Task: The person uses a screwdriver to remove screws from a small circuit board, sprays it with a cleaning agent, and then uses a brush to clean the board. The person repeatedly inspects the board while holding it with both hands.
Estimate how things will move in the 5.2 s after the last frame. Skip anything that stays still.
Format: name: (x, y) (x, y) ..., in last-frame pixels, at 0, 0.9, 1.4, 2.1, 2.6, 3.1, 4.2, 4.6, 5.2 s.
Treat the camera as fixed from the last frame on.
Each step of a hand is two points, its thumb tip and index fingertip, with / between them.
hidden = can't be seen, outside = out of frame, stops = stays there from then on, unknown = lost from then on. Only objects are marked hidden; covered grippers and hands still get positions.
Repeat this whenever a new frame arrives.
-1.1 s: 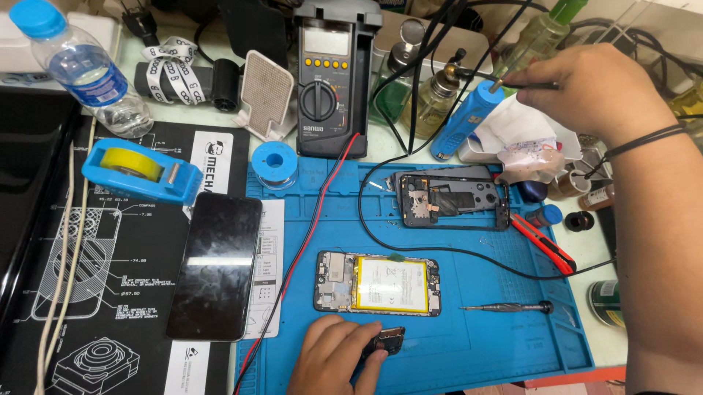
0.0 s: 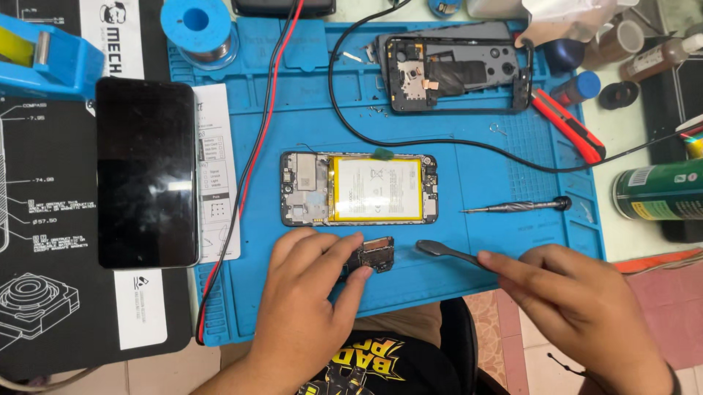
black and green toothbrush: (507, 270) (469, 255) (456, 253) (478, 244) (479, 247) (480, 245) (488, 248) (491, 246) (481, 247)
right hand: (507, 286)/(487, 252) (472, 268)/(443, 250) (476, 267)/(442, 248) (476, 254)/(460, 237) (485, 256)/(465, 237) (482, 256)/(468, 236) (466, 263)/(445, 246) (464, 262)/(440, 245) (467, 262)/(448, 245)

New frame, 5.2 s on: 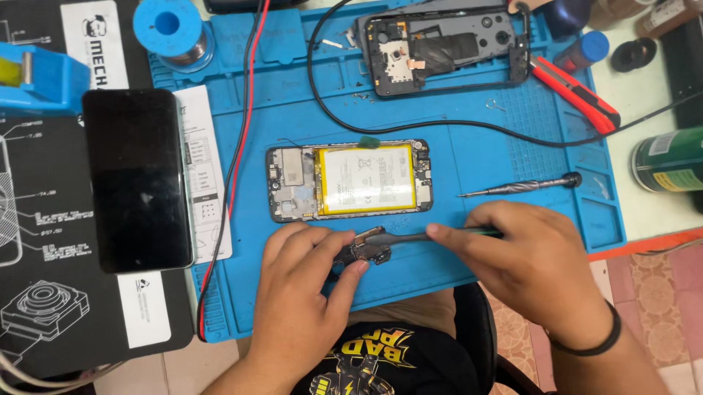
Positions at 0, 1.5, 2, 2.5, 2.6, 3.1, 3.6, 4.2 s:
black and green toothbrush: (455, 234) (557, 152) stops
small phone circuit board: (362, 249) (348, 252) stops
left hand: (362, 266)/(349, 234) (341, 267)/(330, 223) (216, 306)/(259, 258) (227, 325)/(265, 269) (230, 332)/(277, 268) (251, 345)/(363, 278) (253, 346)/(370, 283) (335, 349)/(364, 314)
right hand: (461, 249)/(439, 233) (545, 191)/(569, 157) (518, 176)/(522, 166) (523, 177)/(541, 158) (535, 182)/(548, 167) (361, 310)/(359, 281) (365, 313)/(369, 282) (395, 304)/(397, 280)

